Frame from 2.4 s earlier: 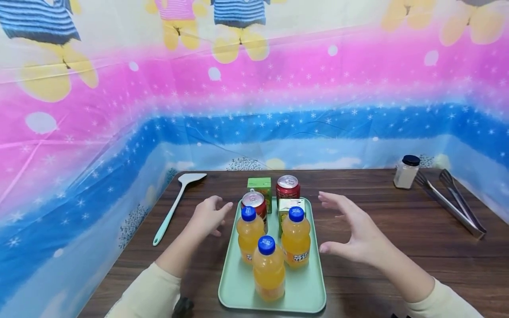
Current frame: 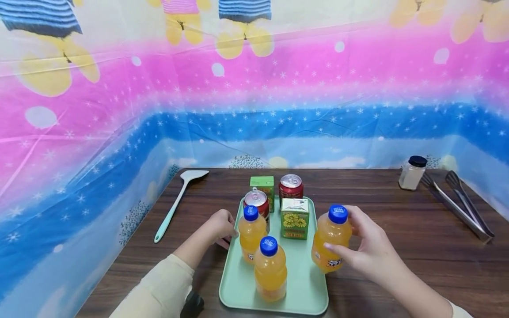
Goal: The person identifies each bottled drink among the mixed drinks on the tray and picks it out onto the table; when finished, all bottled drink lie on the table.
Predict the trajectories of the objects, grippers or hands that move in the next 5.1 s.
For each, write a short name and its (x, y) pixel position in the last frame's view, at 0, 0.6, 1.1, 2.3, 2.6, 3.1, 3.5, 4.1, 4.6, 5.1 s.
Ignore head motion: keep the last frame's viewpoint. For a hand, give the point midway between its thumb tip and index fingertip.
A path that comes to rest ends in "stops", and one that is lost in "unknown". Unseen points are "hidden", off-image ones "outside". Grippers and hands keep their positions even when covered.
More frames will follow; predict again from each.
orange soda bottle with blue cap: (332, 239) (343, 233) (339, 220) (340, 199) stops
right hand: (320, 226) (331, 218) (329, 204) (330, 184) (330, 184) (334, 181) (345, 185) (351, 205) (341, 214) (319, 222)

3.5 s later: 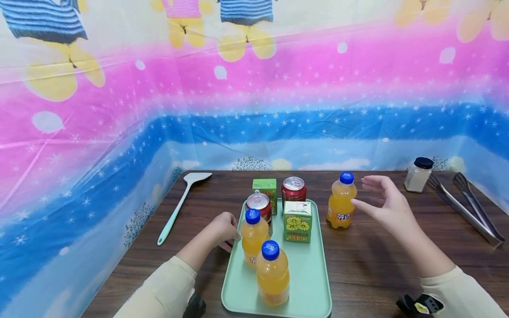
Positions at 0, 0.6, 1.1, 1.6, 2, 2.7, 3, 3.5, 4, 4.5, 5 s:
orange soda bottle with blue cap: (273, 274) (273, 274) (273, 274) (273, 274) (273, 274) (273, 274) (273, 274) (272, 275) (272, 275) (276, 272) (288, 271)
right hand: (349, 187) (355, 208) (344, 217) (322, 225) (301, 233) (277, 243) (270, 246) (263, 254) (261, 257) (265, 253) (276, 253)

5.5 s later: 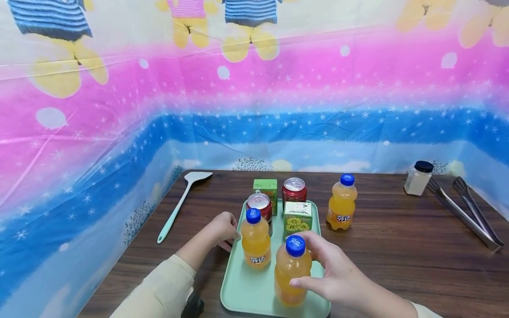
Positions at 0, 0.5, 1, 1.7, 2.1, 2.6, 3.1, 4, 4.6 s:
orange soda bottle with blue cap: (293, 271) (314, 255) (340, 234) (348, 230) stops
right hand: (282, 252) (304, 237) (330, 215) (338, 212) (337, 211) (337, 211) (342, 209) (362, 212) (327, 231)

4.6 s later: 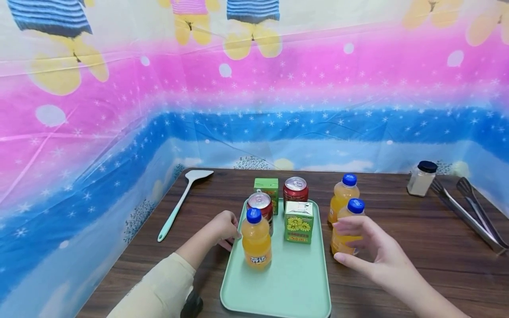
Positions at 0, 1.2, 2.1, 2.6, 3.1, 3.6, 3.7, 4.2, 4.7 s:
orange soda bottle with blue cap: (257, 239) (257, 239) (257, 239) (256, 239) (256, 240) (257, 241) (257, 241) (267, 248) (284, 257)
right hand: (328, 232) (281, 228) (254, 219) (246, 225) (246, 225) (246, 226) (247, 226) (255, 231) (272, 239)

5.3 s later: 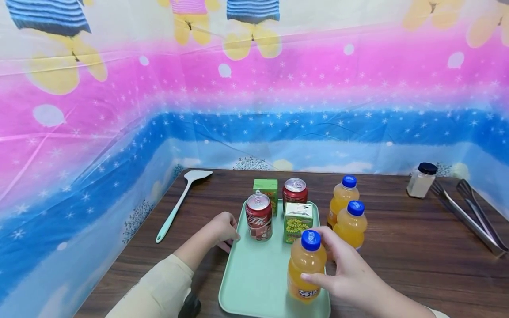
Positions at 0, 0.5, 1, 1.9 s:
orange soda bottle with blue cap: (307, 267) (323, 271) (342, 273) (359, 277)
right hand: (293, 248) (310, 251) (330, 247) (347, 254)

